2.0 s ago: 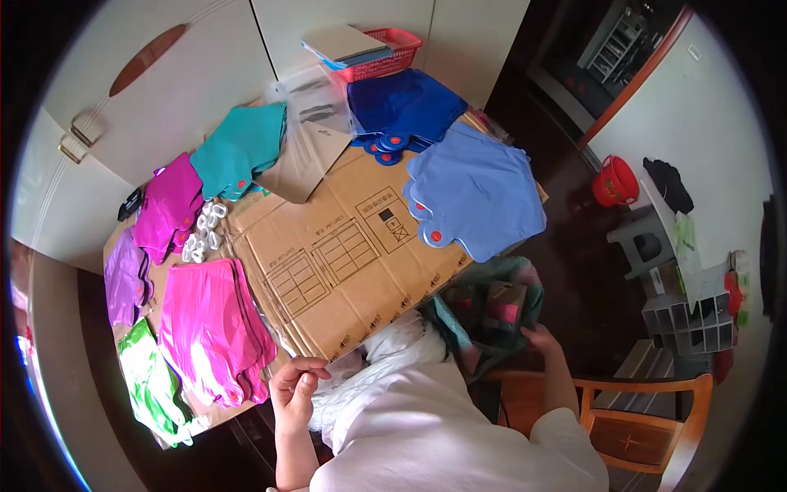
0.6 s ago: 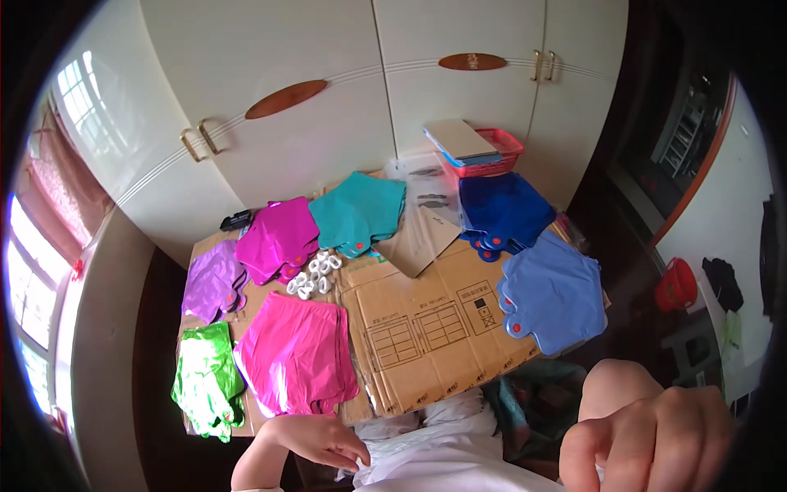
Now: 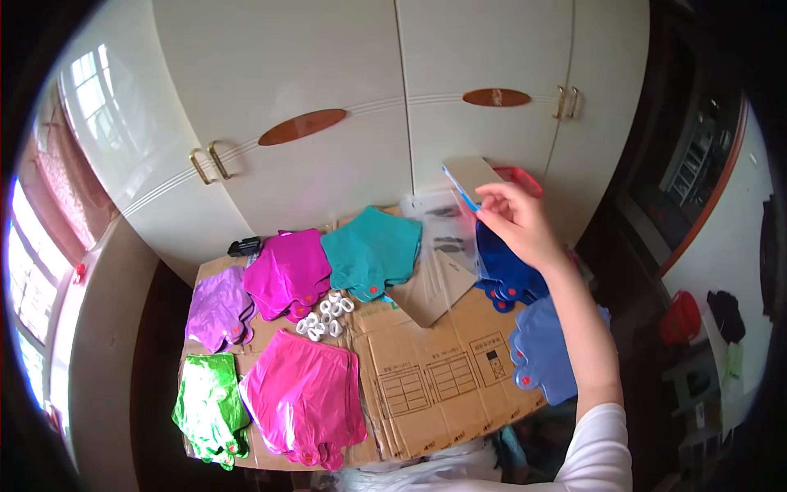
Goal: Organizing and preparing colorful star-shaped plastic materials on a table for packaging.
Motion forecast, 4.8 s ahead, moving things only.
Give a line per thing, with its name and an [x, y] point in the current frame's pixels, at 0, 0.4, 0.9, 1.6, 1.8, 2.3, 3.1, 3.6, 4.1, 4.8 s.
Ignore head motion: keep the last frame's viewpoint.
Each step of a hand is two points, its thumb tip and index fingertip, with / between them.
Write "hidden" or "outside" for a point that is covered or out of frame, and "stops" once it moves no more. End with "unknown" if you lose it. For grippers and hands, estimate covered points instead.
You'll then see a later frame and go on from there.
stack of blue printed cards: [470, 173] [476, 178] [478, 156] [413, 381] [412, 378] [412, 389] [418, 412] [356, 468] outside outside
left hand: outside/[302, 491] outside/[334, 491] outside [382, 399]/[378, 386] [385, 399]/[385, 391] [388, 409]/[389, 397] [387, 430]/[386, 425] [330, 483]/[323, 469] outside outside
right hand: [481, 217]/[480, 195] [475, 205]/[481, 197] [494, 150]/[501, 151] [465, 358]/[458, 349] [470, 370]/[470, 351] [475, 386]/[475, 368] [469, 400]/[466, 389] [411, 459]/[403, 447] outside [329, 489]/[330, 489]

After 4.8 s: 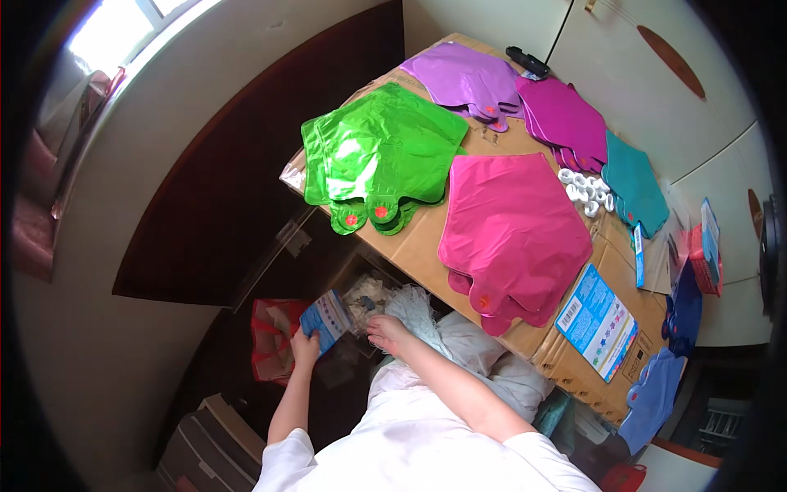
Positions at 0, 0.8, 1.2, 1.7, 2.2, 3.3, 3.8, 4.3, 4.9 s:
stack of blue printed cards: [325, 321] [332, 329] [311, 325] [499, 337] [595, 330] [579, 366] [576, 365] [580, 361] [582, 362]
left hand: [315, 330]/[312, 321] [320, 350]/[317, 340] [298, 344]/[298, 336] [444, 334]/[455, 330] [549, 315]/[567, 308] [528, 349]/[557, 336] [519, 347]/[548, 335] [526, 348]/[559, 337] [528, 349]/[563, 339]
right hand: [371, 319]/[367, 317] [357, 302]/[362, 303] [365, 309]/[364, 307] [566, 365]/[585, 338] [616, 369]/[636, 357] [628, 366]/[633, 366] stops

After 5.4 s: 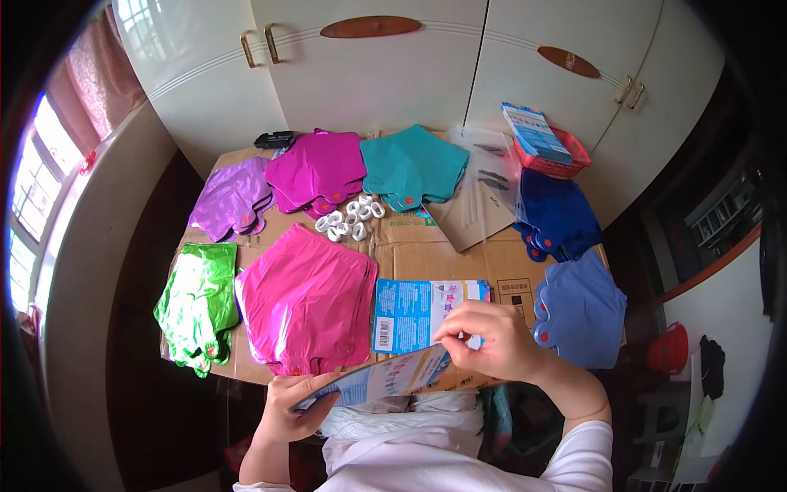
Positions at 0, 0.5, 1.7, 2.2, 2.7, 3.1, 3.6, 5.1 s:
stack of blue printed cards: [379, 379] [382, 374] [405, 371] [405, 371] [406, 371] [407, 370] [406, 372] [393, 295]
left hand: [334, 394]/[338, 373] [339, 390]/[342, 371] [366, 381]/[371, 371] stops
right hand: [445, 342]/[446, 338] [449, 336]/[453, 331] [463, 386]/[477, 355] [465, 389]/[477, 359] [468, 390]/[476, 365] [469, 388]/[476, 362] [467, 389]/[478, 371] [434, 312]/[434, 302]

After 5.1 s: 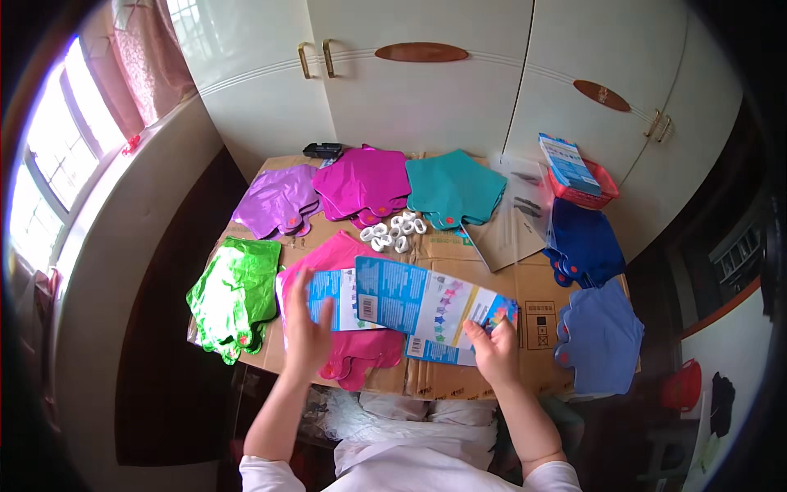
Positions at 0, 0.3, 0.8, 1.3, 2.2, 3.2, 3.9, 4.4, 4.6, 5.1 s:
stack of blue printed cards: [430, 304] [418, 343] [430, 344] [447, 339] [451, 329] [466, 263] [481, 260] [480, 261] [482, 258] [471, 262]
bunch of clear straws: hidden hidden hidden hidden hidden hidden [570, 252] [552, 234] [541, 234] [521, 245]
left hand: [333, 301]/[306, 269] [409, 338]/[368, 294] [396, 347]/[397, 332] [411, 354]/[401, 340] [383, 350]/[390, 333] [448, 263]/[462, 254] stops
right hand: [467, 323]/[467, 314] [452, 353]/[450, 341] [458, 346]/[454, 340] [477, 341]/[472, 328] [473, 336]/[471, 321] [492, 261]/[495, 263] [555, 256]/[548, 242] [533, 255]/[531, 254] [517, 237]/[513, 236] [487, 257]/[487, 255]

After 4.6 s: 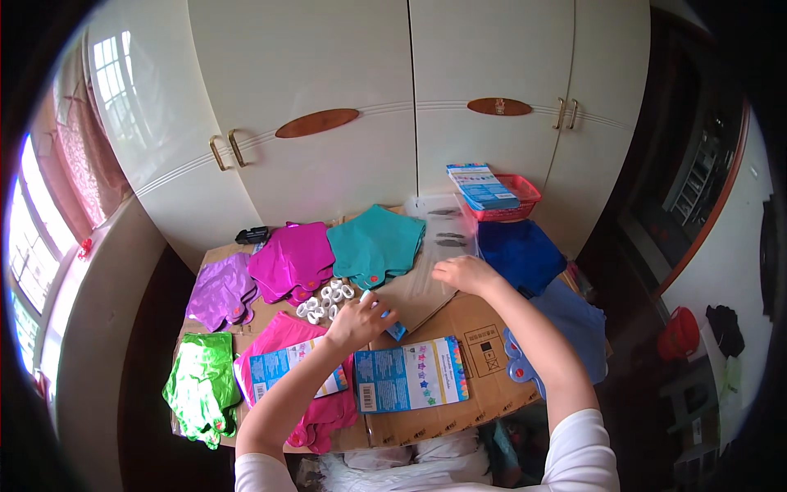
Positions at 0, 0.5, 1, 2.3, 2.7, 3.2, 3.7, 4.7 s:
stack of blue printed cards: [413, 305] [403, 311] [405, 309] [425, 304] [428, 297] [426, 297] [412, 300] [416, 296]
clear plastic bags with black print: [450, 240] [450, 240] [450, 240] [458, 239] [463, 249] [452, 252] stops
bunch of clear straws: [433, 280] [405, 301] [414, 302] [414, 302] [414, 302] [414, 302] [416, 298] hidden
left hand: [378, 321]/[392, 313] [378, 321]/[393, 309] [382, 318]/[400, 309] [396, 316]/[404, 309] [406, 302]/[410, 299] [405, 299]/[408, 296] [391, 313]/[393, 277] [409, 315]/[409, 282]
right hand: [446, 275]/[441, 275] [420, 302]/[420, 300] [438, 288]/[430, 281] [488, 242]/[488, 230] [492, 259]/[487, 254] [481, 255]/[480, 243] [442, 284]/[437, 283] [432, 304]/[431, 296]

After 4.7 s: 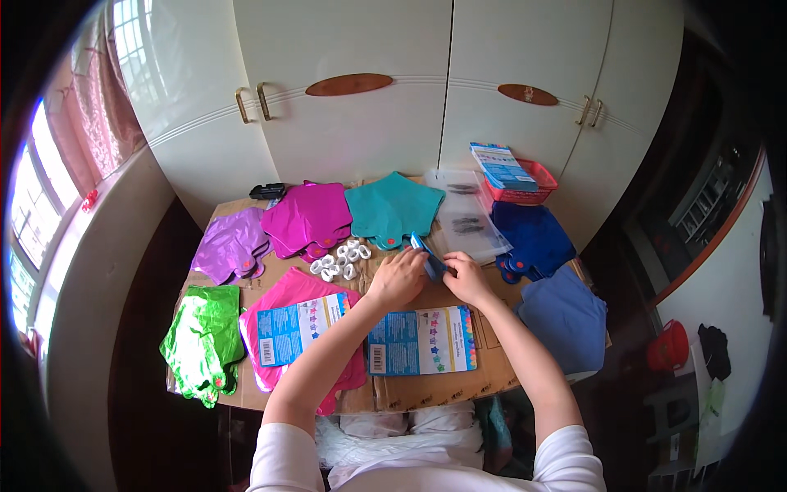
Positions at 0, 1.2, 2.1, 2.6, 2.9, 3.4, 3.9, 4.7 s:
stack of blue printed cards: [303, 330] [307, 333] [319, 352] [341, 351] [354, 365] [364, 321] [413, 288] [433, 272]
left hand: [421, 281]/[424, 249] [267, 339]/[258, 321] [303, 360]/[270, 333] [319, 366]/[322, 355] [311, 372]/[313, 369] [316, 348]/[325, 323] [386, 292]/[401, 275] [422, 266]/[428, 255]
right hand: [445, 273]/[444, 265] [357, 327]/[355, 298] [343, 345]/[334, 334] [370, 340]/[363, 334] [380, 356]/[371, 348] [409, 323]/[407, 288] [439, 260]/[445, 262] [448, 269]/[448, 271]

